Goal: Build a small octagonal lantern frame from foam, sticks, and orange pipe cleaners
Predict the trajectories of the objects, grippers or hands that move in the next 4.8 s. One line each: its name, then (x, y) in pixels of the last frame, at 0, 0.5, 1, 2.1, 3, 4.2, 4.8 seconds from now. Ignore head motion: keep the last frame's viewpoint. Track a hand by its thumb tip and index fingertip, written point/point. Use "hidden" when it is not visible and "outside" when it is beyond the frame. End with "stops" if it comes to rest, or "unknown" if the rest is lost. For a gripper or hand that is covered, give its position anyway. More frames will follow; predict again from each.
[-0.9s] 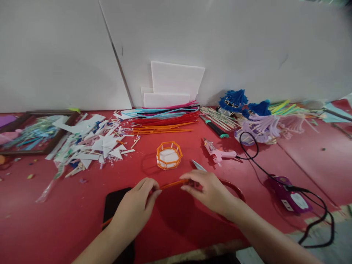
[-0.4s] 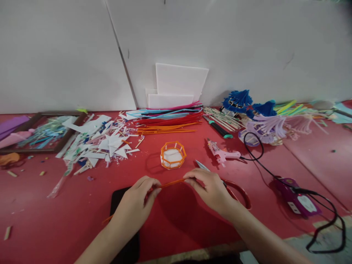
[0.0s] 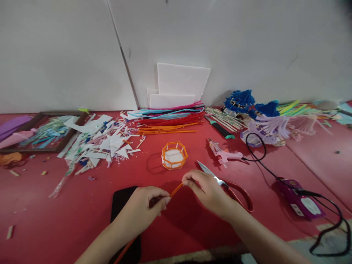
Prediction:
orange pipe cleaner: (154, 210) (146, 209) (141, 189) (149, 158) (149, 156) (150, 158) (154, 164)
left hand: (168, 199)/(170, 205) (162, 190)/(161, 195) (153, 174)/(154, 176) (166, 153)/(168, 154) (161, 153)/(160, 156) (162, 154)/(161, 158) (167, 159)/(167, 165)
right hand: (186, 180)/(184, 185) (194, 167)/(192, 169) (192, 157)/(187, 157) (186, 148)/(185, 151) stops

